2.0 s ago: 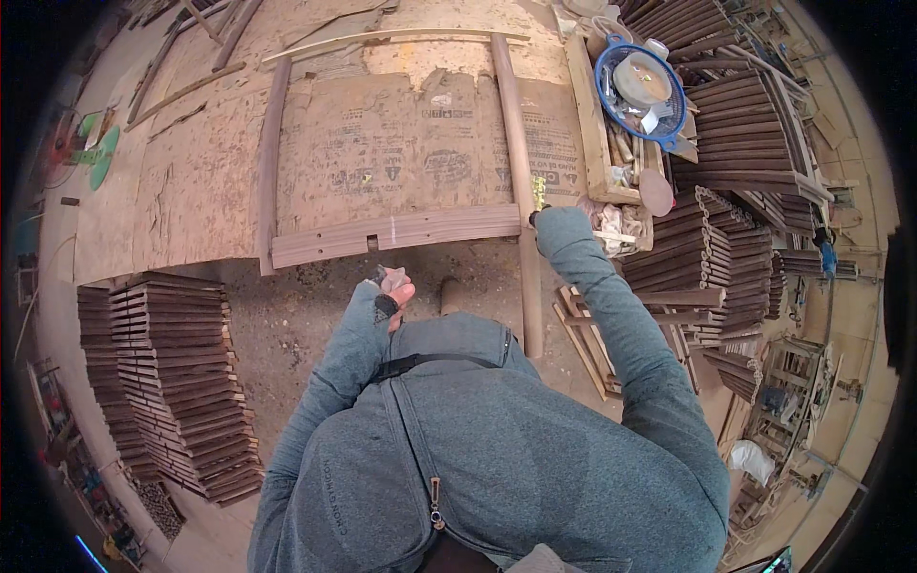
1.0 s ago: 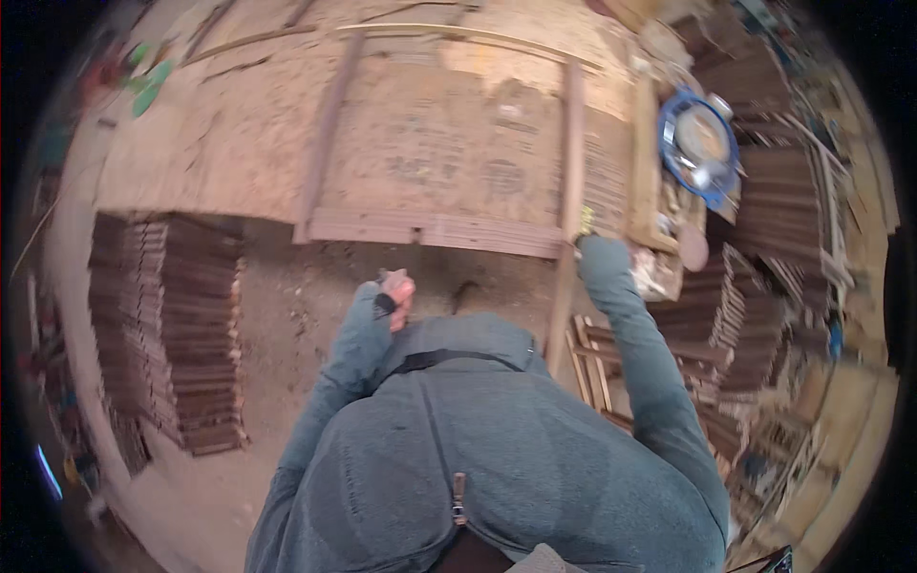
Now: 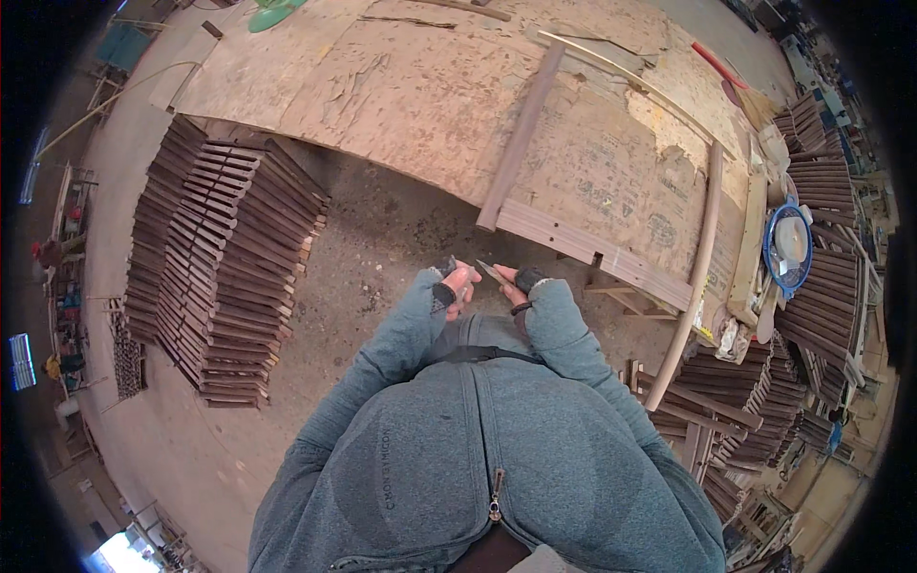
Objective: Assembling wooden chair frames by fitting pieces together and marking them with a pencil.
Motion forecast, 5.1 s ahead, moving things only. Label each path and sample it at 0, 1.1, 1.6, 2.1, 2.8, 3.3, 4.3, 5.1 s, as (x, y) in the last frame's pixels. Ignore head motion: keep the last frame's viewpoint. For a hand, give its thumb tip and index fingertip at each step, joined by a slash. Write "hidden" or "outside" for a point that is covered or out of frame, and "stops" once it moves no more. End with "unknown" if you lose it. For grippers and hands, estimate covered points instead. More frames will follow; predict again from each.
thin pencil-like stick: (494, 275) (517, 232) (504, 238) (496, 238) (500, 237) (500, 223) hidden (503, 246)
small glue bottle with thin nozzle: (461, 275) (440, 235) (407, 205) (394, 199) (404, 198) (410, 185) (417, 189) (419, 205)
left hand: (464, 271)/(477, 282) (440, 213)/(448, 225) (413, 182)/(417, 195) (405, 182)/(407, 194) (414, 178)/(415, 191) (417, 195)/(419, 191) (424, 198)/(427, 196) (427, 194)/(425, 207)
right hand: (510, 291)/(498, 267) (520, 243)/(515, 228) (499, 241)/(502, 232) (492, 246)/(495, 238) (496, 255)/(501, 233) (501, 226)/(510, 222) (501, 240)/(509, 236) (502, 269)/(505, 247)

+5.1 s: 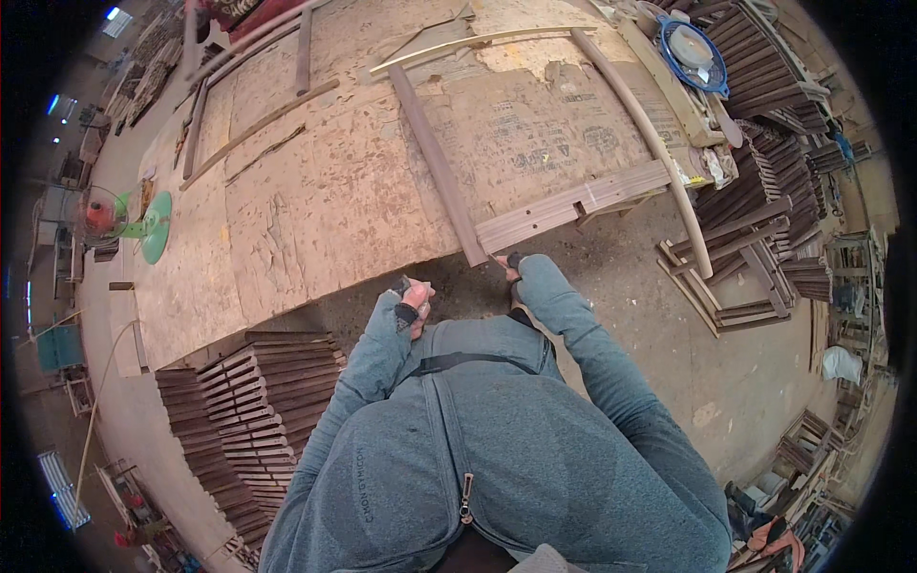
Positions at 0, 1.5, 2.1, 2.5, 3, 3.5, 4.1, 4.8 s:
thin pencil-like stick: (503, 265) (492, 260) (490, 262) (471, 283) (460, 301) (502, 260) (499, 263) (497, 267)
left hand: (419, 284)/(425, 294) (430, 291)/(437, 300) (429, 295)/(435, 302) (434, 297)/(436, 302) (432, 292)/(438, 300) (417, 290)/(420, 297) stops
right hand: (518, 282)/(505, 264) (497, 269)/(489, 251) (493, 271)/(487, 255) (486, 296)/(474, 280) (474, 304)/(455, 289) (503, 259)/(498, 249) (500, 256)/(499, 250) (503, 280)/(504, 274)

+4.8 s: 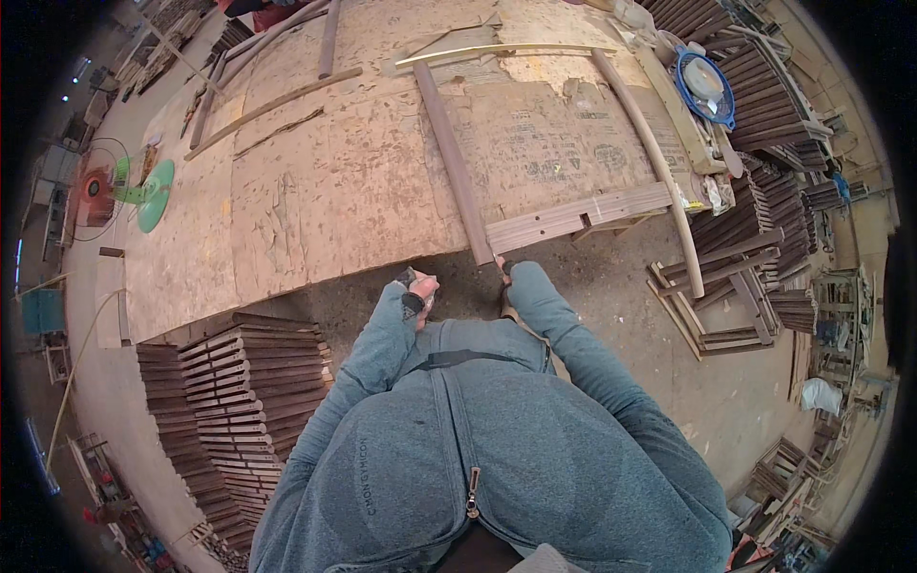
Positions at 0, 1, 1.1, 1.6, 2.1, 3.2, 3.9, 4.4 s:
wooden chair side frame: (583, 213) (583, 213) (583, 213) (583, 213) (583, 213) (578, 218) (636, 151) (663, 156)
thin pencil-like stick: (502, 268) (517, 242) (546, 249) (562, 261) (532, 290) hidden hidden (821, 281)
small glue bottle with thin nozzle: (426, 294) (423, 286) (422, 285) (401, 287) (400, 280) hidden hidden hidden
left hand: (428, 276)/(430, 285) (421, 280)/(418, 282) (426, 286)/(419, 286) (415, 287)/(411, 284) (413, 282)/(412, 287) (505, 234)/(490, 233) (518, 216)/(519, 215) (564, 208)/(562, 205)
right hand: (507, 281)/(508, 276) (522, 239)/(520, 234) (517, 237)/(517, 229) (534, 258)/(525, 246) (542, 298)/(530, 288) (672, 230)/(679, 232) (799, 182)/(777, 157) (846, 250)/(811, 161)

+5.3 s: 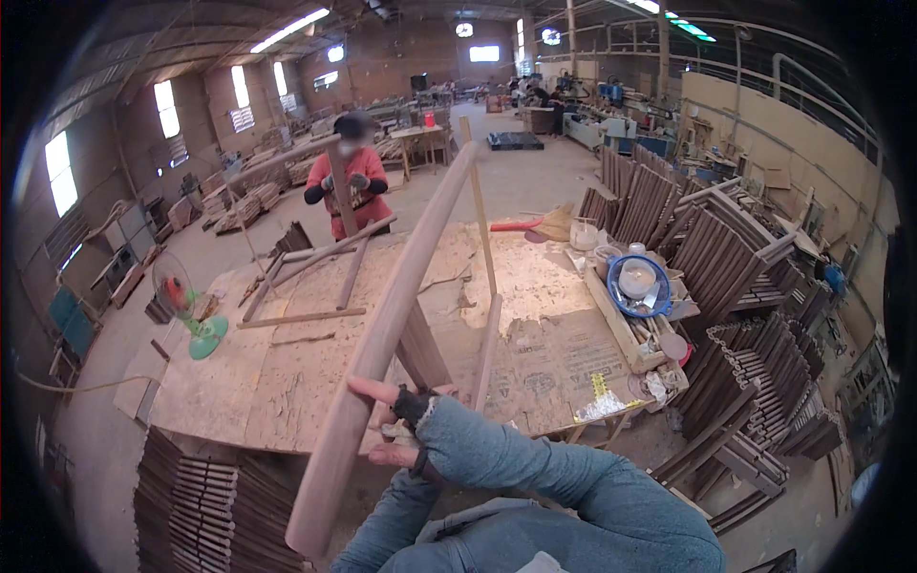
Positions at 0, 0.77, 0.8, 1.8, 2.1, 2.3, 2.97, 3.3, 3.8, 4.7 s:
wooden chair side frame: (421, 358) (407, 377) (407, 377) (415, 396) (438, 404) (438, 408) (454, 415) (457, 415) (445, 412) (443, 406)
thin pencil-like stick: (401, 433) (486, 363) (485, 362) (485, 360) (494, 415) (487, 429) (480, 431) (482, 423) (484, 432) (483, 434)
small glue bottle with thin nozzle: hidden (444, 398) (445, 398) (461, 407) (478, 414) (478, 417) (491, 423) (494, 422) (485, 419) (483, 415)
left hand: (433, 401)/(450, 384) (450, 387)/(444, 387) (451, 387)/(445, 387) (463, 400)/(459, 401) (478, 410)/(474, 406) (478, 414)/(473, 408) (492, 421)/(486, 409) (495, 422)/(490, 407) (484, 416)/(480, 408) (484, 411)/(478, 406)
right hand: (380, 459)/(362, 394) (501, 362)/(481, 351) (500, 363)/(479, 349) (500, 357)/(485, 355) (504, 413)/(489, 412) (498, 427)/(487, 428) (488, 430)/(484, 429) (494, 422)/(484, 423) (497, 433)/(493, 431) (496, 434)/(492, 434)

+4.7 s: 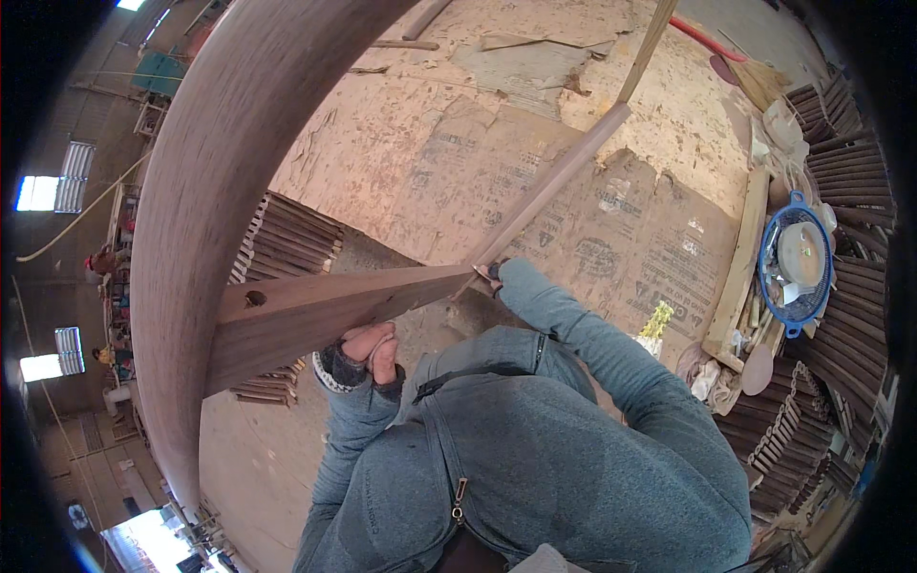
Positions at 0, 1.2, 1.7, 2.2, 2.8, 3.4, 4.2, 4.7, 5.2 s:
wooden chair side frame: (330, 308) (291, 265) (292, 261) (287, 261) (300, 283) (301, 282) (314, 242) (319, 229) (299, 198)
thin pencil-like stick: (486, 276) (447, 277) (416, 292) (412, 295) (491, 274) (490, 274) (497, 285) (479, 319) (488, 330)
small glue bottle with thin nozzle: (377, 350) (354, 315) (351, 312) (349, 310) (354, 323) (355, 323) (351, 326) (343, 313) (314, 226)
left hand: (385, 343)/(382, 329) (364, 305)/(364, 295) (365, 300)/(366, 294) (363, 298)/(364, 293) (368, 312)/(365, 303) (370, 312)/(365, 303) (363, 321)/(362, 314) (355, 317)/(352, 308) (319, 222)/(329, 221)
right hand: (499, 287)/(497, 281) (462, 280)/(443, 261) (450, 313)/(410, 272) (442, 318)/(402, 279) (507, 285)/(495, 271) (506, 292)/(503, 282) (512, 293)/(509, 281) (476, 331)/(480, 326) (475, 340)/(481, 338)

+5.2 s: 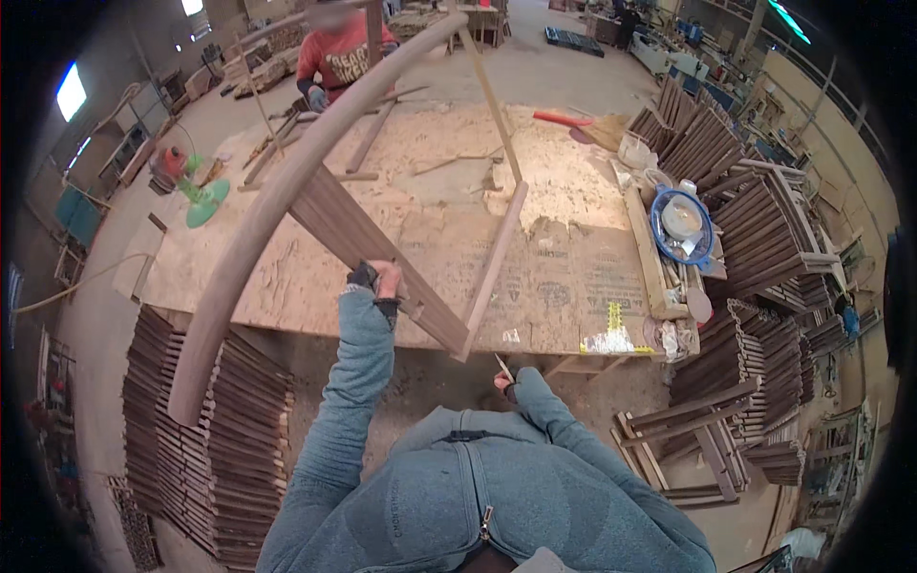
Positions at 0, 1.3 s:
wooden chair side frame: (370, 255) (418, 256)
thin pencil-like stick: (506, 371) (546, 332)
left hand: (394, 270)/(395, 274) (464, 317)/(407, 287)
right hand: (499, 383)/(501, 383) (558, 281)/(554, 282)

